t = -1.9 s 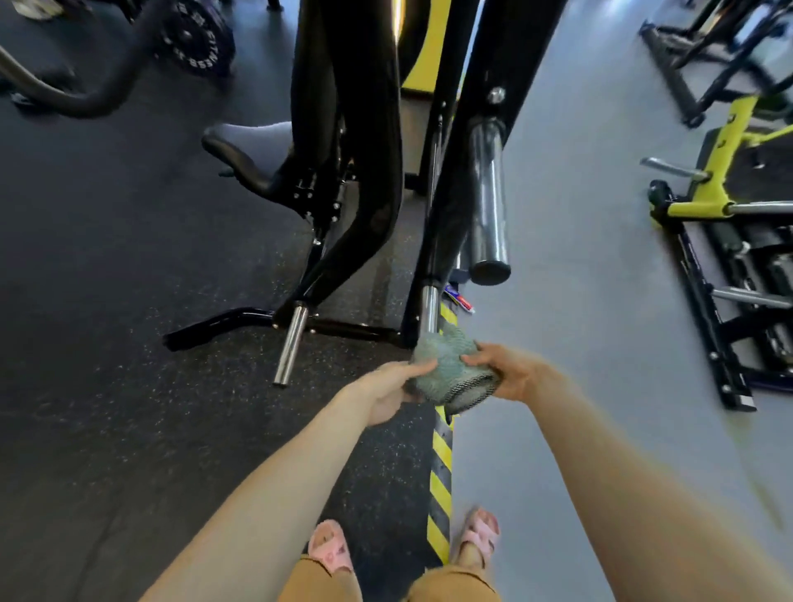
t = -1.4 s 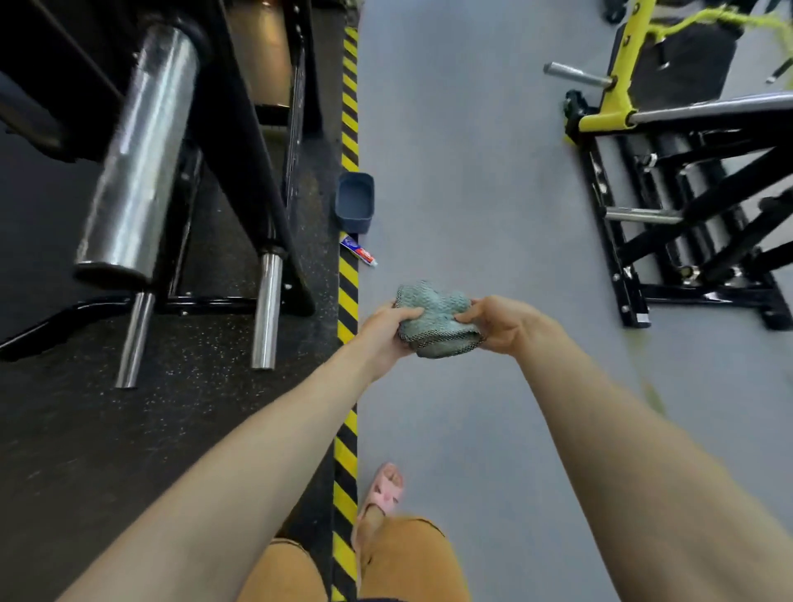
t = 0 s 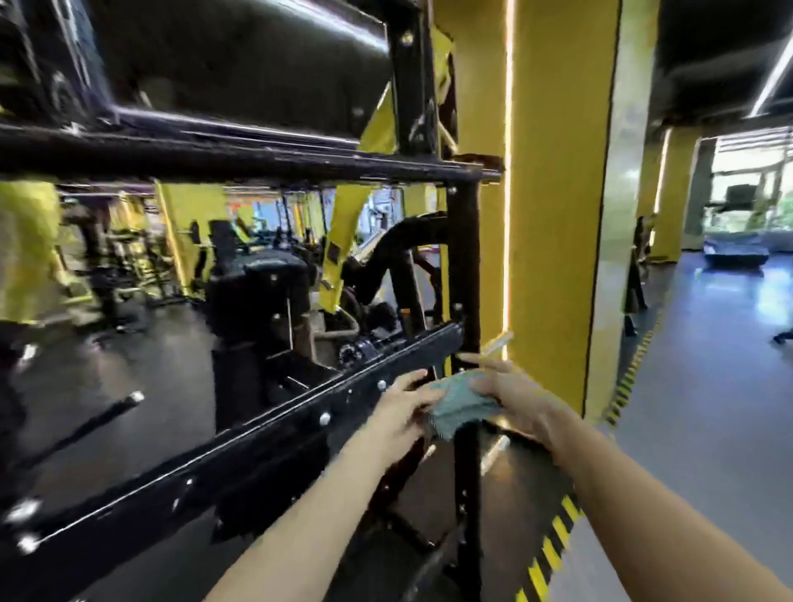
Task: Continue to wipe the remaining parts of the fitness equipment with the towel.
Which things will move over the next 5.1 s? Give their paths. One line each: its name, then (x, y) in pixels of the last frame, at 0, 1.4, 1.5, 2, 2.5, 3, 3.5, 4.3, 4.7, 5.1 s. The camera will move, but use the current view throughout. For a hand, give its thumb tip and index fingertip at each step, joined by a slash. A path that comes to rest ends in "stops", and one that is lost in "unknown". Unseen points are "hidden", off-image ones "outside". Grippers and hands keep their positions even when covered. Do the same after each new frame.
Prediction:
teal cleaning towel: (458, 402) outside outside outside outside outside outside outside outside outside
left hand: (441, 401)/(436, 378) outside outside outside outside outside outside outside outside outside
right hand: (472, 391)/(457, 369) (123, 151)/(87, 98) (62, 154)/(20, 69) outside outside outside outside outside outside outside

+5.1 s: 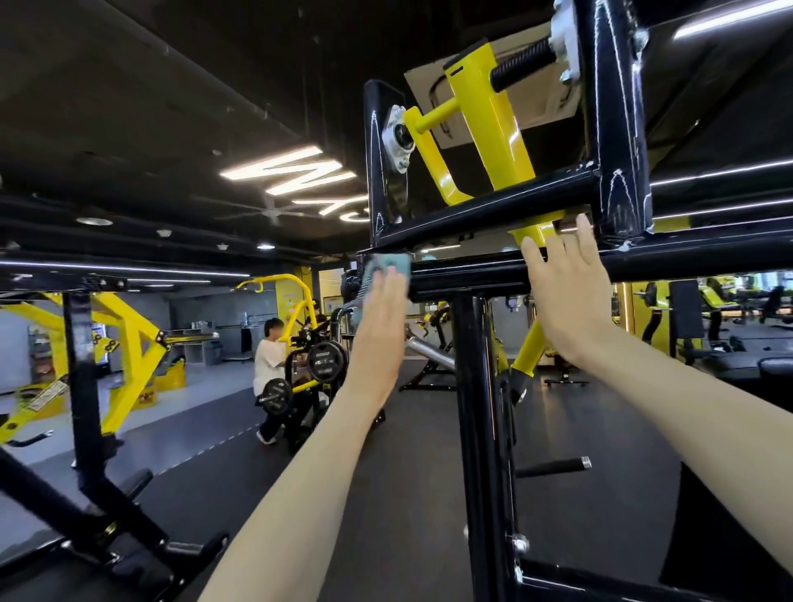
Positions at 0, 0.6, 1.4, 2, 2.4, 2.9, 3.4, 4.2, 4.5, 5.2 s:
teal cleaning towel: (385, 271) (462, 259) (694, 223) (701, 220) outside outside outside outside outside outside
left hand: (389, 329)/(392, 273) (476, 300)/(475, 246) (724, 279)/(718, 220) (705, 254)/(727, 213) outside outside outside outside outside outside
right hand: (561, 292)/(545, 243) (607, 289)/(608, 236) outside outside outside outside outside outside outside outside

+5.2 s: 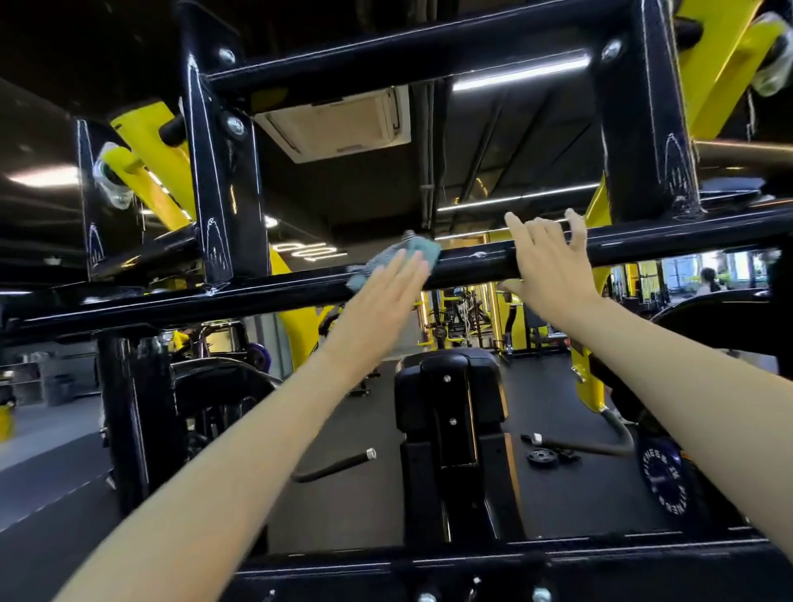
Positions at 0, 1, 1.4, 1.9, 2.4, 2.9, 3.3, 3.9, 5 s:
teal cleaning towel: (395, 258) (447, 244) (481, 243) (438, 248) (443, 248) (446, 254) (325, 268) (351, 262) (163, 294)
left hand: (372, 310)/(416, 261) (443, 295)/(463, 236) (480, 298)/(497, 240) (451, 290)/(449, 238) (473, 266)/(472, 244) (449, 300)/(470, 252) (333, 318)/(337, 265) (370, 287)/(381, 257) (179, 334)/(175, 289)
right hand: (501, 283)/(515, 213) (539, 266)/(545, 238) (537, 268)/(540, 238) (541, 268)/(571, 174) (538, 270)/(567, 181) (536, 274)/(561, 190) (537, 276)/(554, 204) (542, 275)/(554, 234) (303, 306)/(295, 278)

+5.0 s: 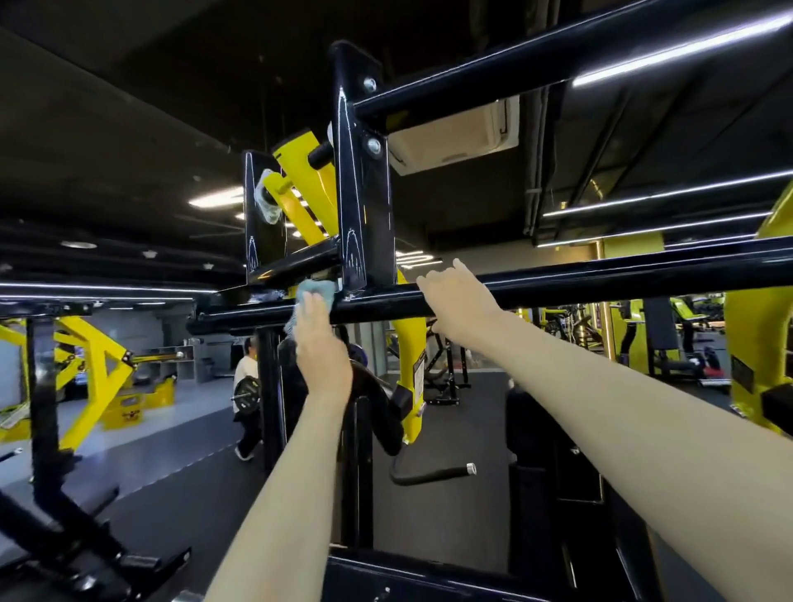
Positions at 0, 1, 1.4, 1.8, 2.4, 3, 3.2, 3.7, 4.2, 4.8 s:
teal cleaning towel: (311, 298) (358, 288) (356, 288) (326, 290) (321, 294) (349, 409) (339, 528) (448, 494) (387, 471) (337, 284)
left hand: (321, 333)/(319, 293) (363, 325)/(367, 285) (360, 328)/(367, 291) (332, 322)/(334, 290) (324, 327)/(332, 303) (337, 397)/(364, 384) (327, 482)/(381, 478) (429, 473)/(431, 455) (370, 452)/(375, 446) (323, 294)/(337, 273)
right hand: (430, 315)/(423, 287) (421, 296)/(421, 289) (416, 304)/(420, 287) (417, 301)/(420, 286) (418, 302)/(423, 291) (414, 331)/(419, 283) (407, 397)/(394, 353) (469, 477)/(461, 474) (412, 460)/(407, 465) (397, 308)/(397, 270)

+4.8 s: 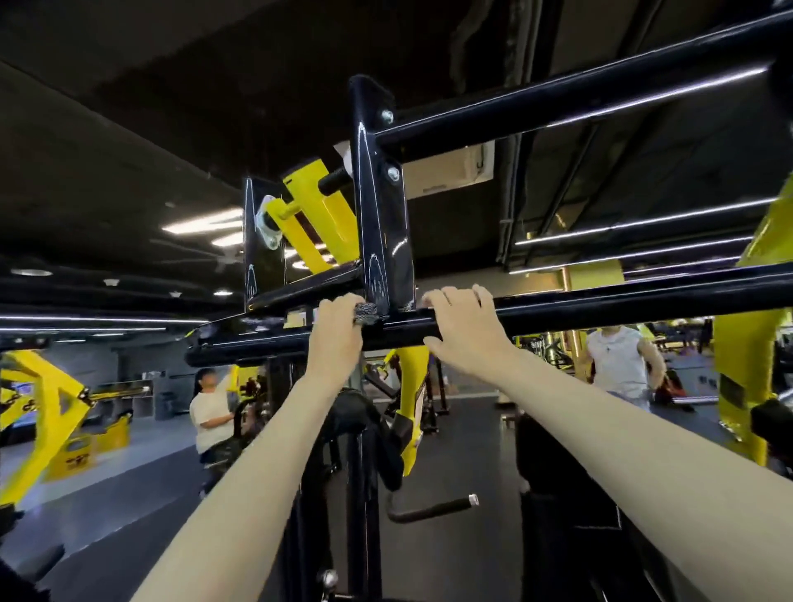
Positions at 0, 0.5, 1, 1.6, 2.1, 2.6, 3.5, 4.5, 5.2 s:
teal cleaning towel: (358, 312) (396, 314) (399, 318) (341, 327) (365, 317) (644, 280) hidden outside outside
left hand: (344, 321)/(358, 300) (383, 338)/(393, 320) (388, 332)/(397, 317) (326, 337)/(333, 311) (354, 333)/(362, 320) (623, 302)/(641, 287) outside outside outside
right hand: (426, 335)/(423, 296) (399, 338)/(420, 310) (400, 341)/(419, 308) (398, 346)/(416, 307) (415, 356)/(431, 289) (731, 300)/(740, 270) outside outside outside

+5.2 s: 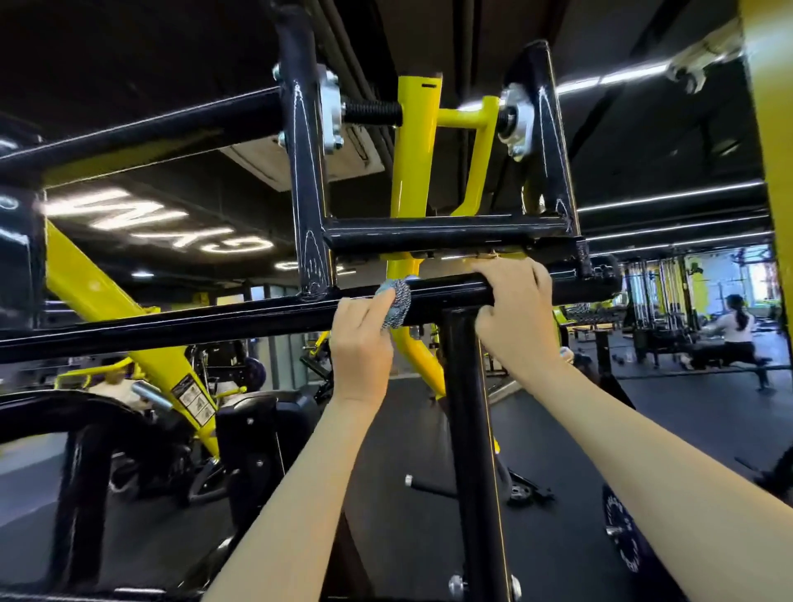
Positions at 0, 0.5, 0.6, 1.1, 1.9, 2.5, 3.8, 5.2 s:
teal cleaning towel: (390, 304) (390, 309) (428, 301) (462, 276) (526, 253) (516, 274) outside outside
left hand: (371, 312)/(384, 290) (377, 300)/(387, 295) (416, 292)/(426, 290) (448, 283)/(458, 272) (511, 251)/(517, 240) (500, 284)/(510, 263) outside outside
right hand: (492, 309)/(476, 269) (491, 306)/(474, 268) (491, 307)/(474, 268) (490, 311)/(482, 230) (609, 285)/(604, 237) (601, 298)/(599, 262) outside outside

